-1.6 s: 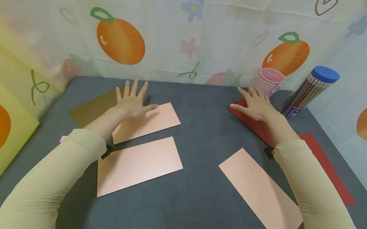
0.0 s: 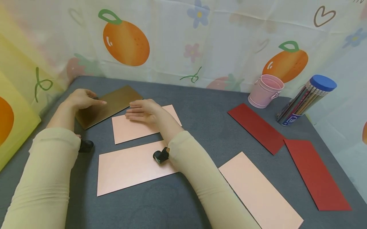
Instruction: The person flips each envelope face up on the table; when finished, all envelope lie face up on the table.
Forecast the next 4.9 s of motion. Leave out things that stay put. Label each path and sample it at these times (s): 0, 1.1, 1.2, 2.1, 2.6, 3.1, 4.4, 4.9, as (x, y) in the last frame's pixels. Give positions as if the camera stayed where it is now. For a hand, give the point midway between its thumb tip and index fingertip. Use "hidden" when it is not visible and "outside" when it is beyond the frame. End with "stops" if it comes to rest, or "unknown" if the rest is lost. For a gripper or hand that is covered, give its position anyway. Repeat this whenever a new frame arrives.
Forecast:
gold-brown envelope: (108, 106) (109, 105) (109, 105) (127, 97) (156, 99) (174, 105) (177, 86) (178, 98)
left hand: (98, 100) (99, 103) (98, 103) (112, 96) (141, 101) (155, 104) (158, 91) (159, 95)
right hand: (127, 104) (117, 107) (116, 107) (134, 98) (165, 98) (181, 101) (188, 88) (188, 94)

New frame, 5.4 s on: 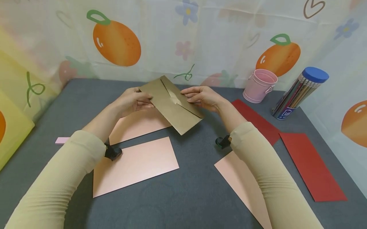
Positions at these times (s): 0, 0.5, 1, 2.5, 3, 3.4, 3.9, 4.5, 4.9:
gold-brown envelope: (171, 103) (169, 99) (168, 92) stops
left hand: (148, 95) (139, 93) (138, 92) (140, 97) (142, 110) (139, 117) stops
right hand: (181, 96) (185, 93) (194, 95) (192, 95) (179, 103) (172, 113) (169, 119) stops

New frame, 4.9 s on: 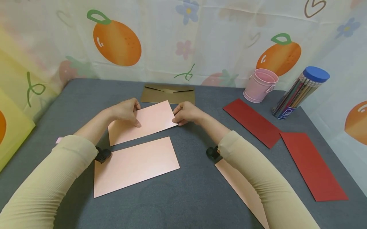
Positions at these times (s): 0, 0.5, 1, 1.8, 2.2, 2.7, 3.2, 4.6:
pale pink envelope: (143, 122) (158, 113) (168, 107) (174, 99) (174, 96) (173, 103) (171, 111) (166, 118)
left hand: (138, 118) (134, 112) (136, 105) (140, 100) (140, 98) (140, 100) (139, 106) (135, 115)
right hand: (170, 117) (183, 111) (195, 109) (202, 103) (202, 101) (200, 102) (199, 106) (192, 113)

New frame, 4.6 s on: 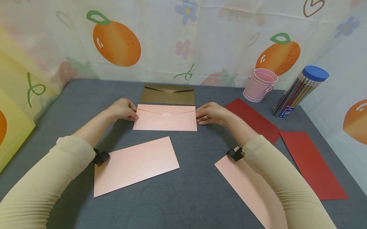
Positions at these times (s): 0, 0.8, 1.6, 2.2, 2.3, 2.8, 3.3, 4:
pale pink envelope: (136, 165) (136, 165) (136, 165) (137, 165) (137, 165) (138, 164) (144, 158) (170, 145)
left hand: (135, 115) (141, 112) (158, 141) (155, 149) (155, 149) (155, 149) (161, 138) (165, 131)
right hand: (192, 113) (192, 110) (182, 127) (175, 142) (175, 142) (173, 143) (174, 146) (199, 138)

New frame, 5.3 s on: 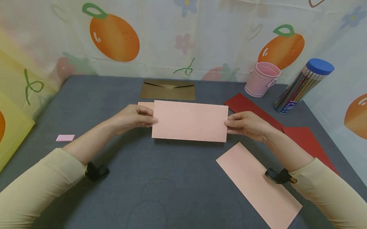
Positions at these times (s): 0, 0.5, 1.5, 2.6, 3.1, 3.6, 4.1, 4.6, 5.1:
pale pink envelope: (190, 122) (189, 116) (189, 118) (176, 136) (166, 141) (164, 144) stops
left hand: (154, 121) (151, 115) (152, 116) (139, 134) (130, 140) (127, 142) (128, 143) (128, 141) (148, 125)
right hand: (221, 124) (222, 120) (220, 116) (204, 134) (200, 136) (197, 137) (197, 139) (201, 135) (224, 111)

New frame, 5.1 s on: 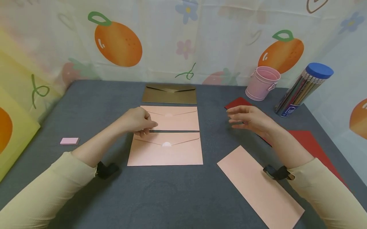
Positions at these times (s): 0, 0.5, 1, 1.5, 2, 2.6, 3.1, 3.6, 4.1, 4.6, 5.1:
red envelope: (240, 104) (240, 104) (240, 104) (240, 104) (255, 120) (254, 119) (251, 113) (234, 110) (213, 98) (213, 95) (221, 97)
left hand: (150, 128) (195, 123) (230, 119) (240, 120) (245, 125) (242, 125) (237, 118) (218, 109) (200, 100) (196, 99) (190, 94)
right hand: (225, 114) (244, 103) (250, 103) (251, 104) (251, 107) (250, 107) (245, 99) (230, 98) (235, 101) (239, 104) (247, 103)

